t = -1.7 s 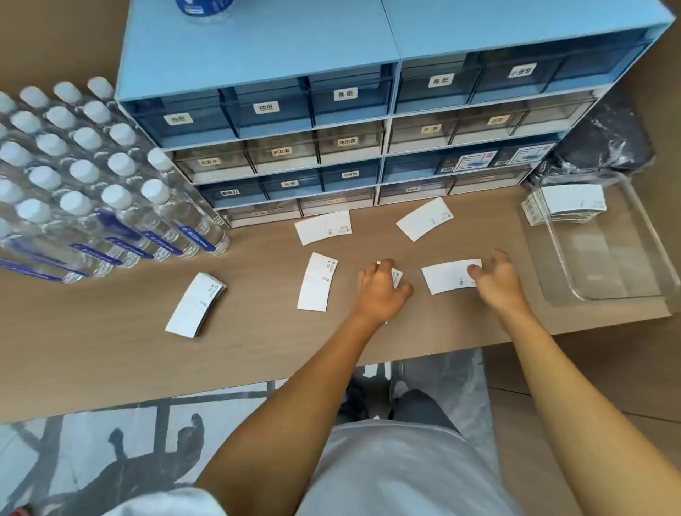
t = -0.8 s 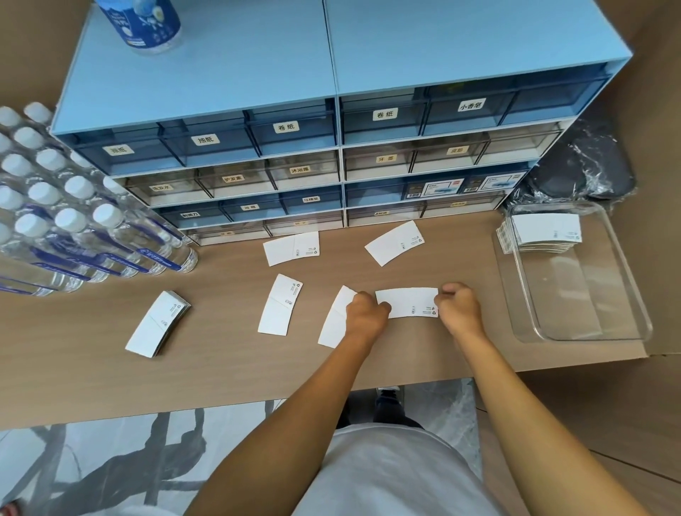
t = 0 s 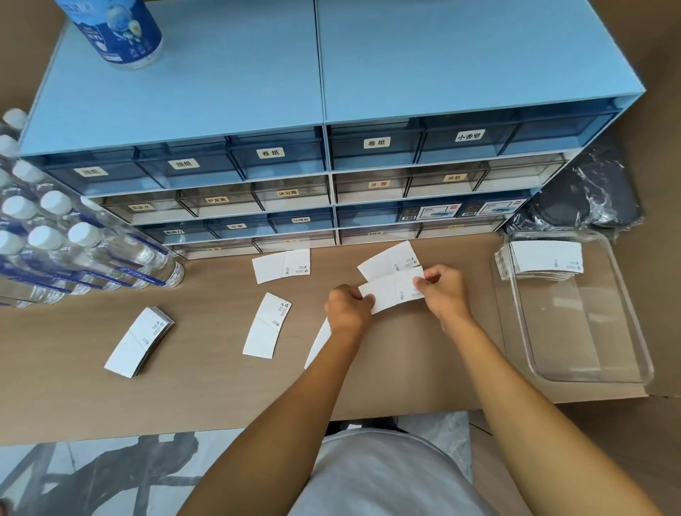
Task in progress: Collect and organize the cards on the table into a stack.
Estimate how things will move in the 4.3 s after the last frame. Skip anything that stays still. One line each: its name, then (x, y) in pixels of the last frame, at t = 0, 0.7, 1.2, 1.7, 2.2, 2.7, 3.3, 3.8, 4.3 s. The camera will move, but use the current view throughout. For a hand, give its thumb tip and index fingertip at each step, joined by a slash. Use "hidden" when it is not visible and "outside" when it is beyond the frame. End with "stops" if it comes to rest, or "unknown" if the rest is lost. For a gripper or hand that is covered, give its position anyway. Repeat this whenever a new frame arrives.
white curved card: (393, 289) (385, 266) (375, 267) (319, 321) (322, 343) (298, 343) (250, 330) (262, 326) (283, 274)
left hand: (370, 298)/(365, 299) (363, 274)/(357, 275) (355, 276)/(349, 275) (303, 340)/(305, 352) (310, 362)/(307, 370) (280, 363)/(272, 368) (231, 358)/(230, 354) (244, 343)/(233, 344) (259, 278)/(252, 284)
right hand: (416, 281)/(419, 280) (410, 257)/(411, 259) (398, 271)/(398, 256) (337, 302)/(342, 302) (339, 321)/(341, 318) (313, 324)/(315, 321) (261, 307)/(270, 302) (280, 312)/(278, 310) (300, 269)/(308, 272)

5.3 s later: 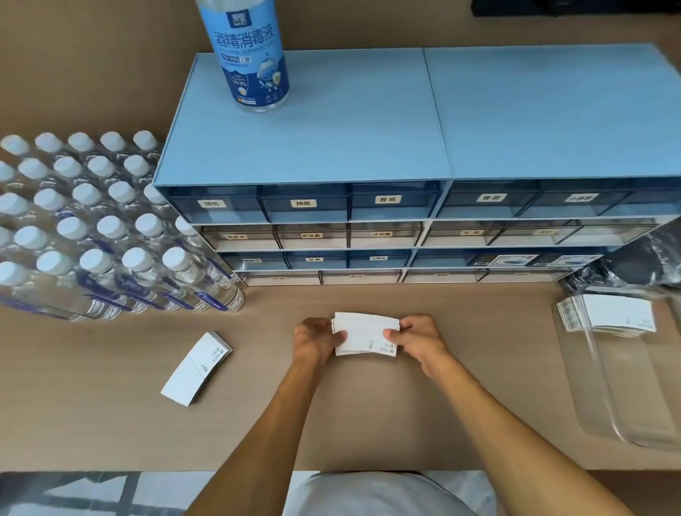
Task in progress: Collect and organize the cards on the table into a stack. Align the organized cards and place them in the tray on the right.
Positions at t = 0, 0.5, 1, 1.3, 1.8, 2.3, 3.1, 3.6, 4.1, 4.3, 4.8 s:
white curved card: (366, 333) (400, 354) (398, 365) (402, 366) (401, 365) (367, 352) (195, 367) (187, 368) (203, 362) (250, 345) (378, 320)
stack of white curved cards: (196, 368) (196, 368) (196, 368) (196, 368) (196, 368) (196, 368) (202, 375) (205, 379) (219, 373) hidden hidden
left hand: (346, 335)/(332, 326) (383, 359)/(374, 352) (377, 354)/(384, 356) (377, 351)/(386, 355) (371, 353)/(381, 358) (356, 359)/(345, 342) (172, 382)/(168, 393) (162, 383)/(162, 394) (192, 368)/(186, 382) (237, 353)/(226, 350) (363, 328)/(351, 309)
right hand: (383, 334)/(388, 333) (424, 352)/(424, 347) (428, 354)/(423, 357) (429, 356)/(424, 361) (430, 357)/(422, 357) (384, 349)/(386, 336) (209, 348)/(213, 342) (191, 351)/(206, 340) (217, 351)/(223, 344) (263, 337)/(266, 326) (393, 318)/(403, 304)

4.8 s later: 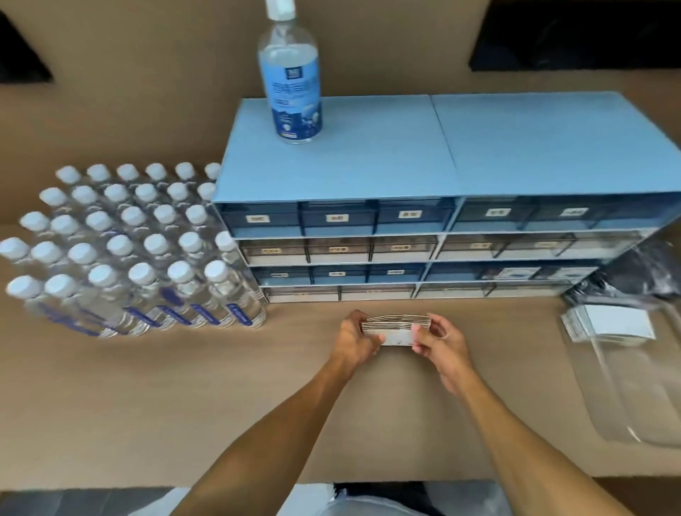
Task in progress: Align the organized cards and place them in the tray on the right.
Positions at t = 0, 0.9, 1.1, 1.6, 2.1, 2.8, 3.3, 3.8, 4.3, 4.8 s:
white curved card: (396, 331) (412, 340) (415, 341) (413, 342) (415, 344) (419, 346) (419, 341) (415, 343) (413, 345) (415, 314)
left hand: (382, 339)/(369, 322) (390, 319)/(395, 325) (386, 319)/(396, 325) (390, 321)/(397, 317) (389, 323)/(391, 316) (394, 321)/(401, 314) (396, 317)/(403, 330) (422, 341)/(405, 331) (411, 358)/(405, 336) (414, 318)/(392, 306)
right hand: (411, 328)/(419, 316) (438, 331)/(431, 326) (439, 336)/(432, 326) (436, 330)/(427, 326) (438, 330)/(435, 313) (447, 333)/(441, 320) (443, 328)/(430, 329) (443, 329)/(432, 333) (436, 328)/(429, 330) (432, 321)/(432, 315)

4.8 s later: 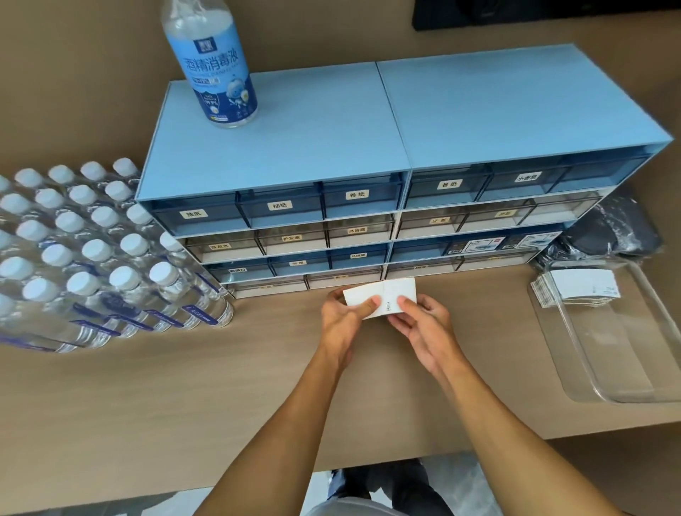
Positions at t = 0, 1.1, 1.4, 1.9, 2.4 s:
white curved card: (381, 297) (641, 309) (619, 317) (592, 313) (582, 315)
left hand: (380, 301)/(358, 290) (662, 316)/(619, 316) (638, 319)/(614, 326) (602, 310)/(590, 322) (594, 311)/(580, 329)
right hand: (397, 302)/(398, 296) (656, 310)/(638, 312) (629, 319)/(605, 326) (597, 316)/(584, 326) (587, 314)/(575, 331)

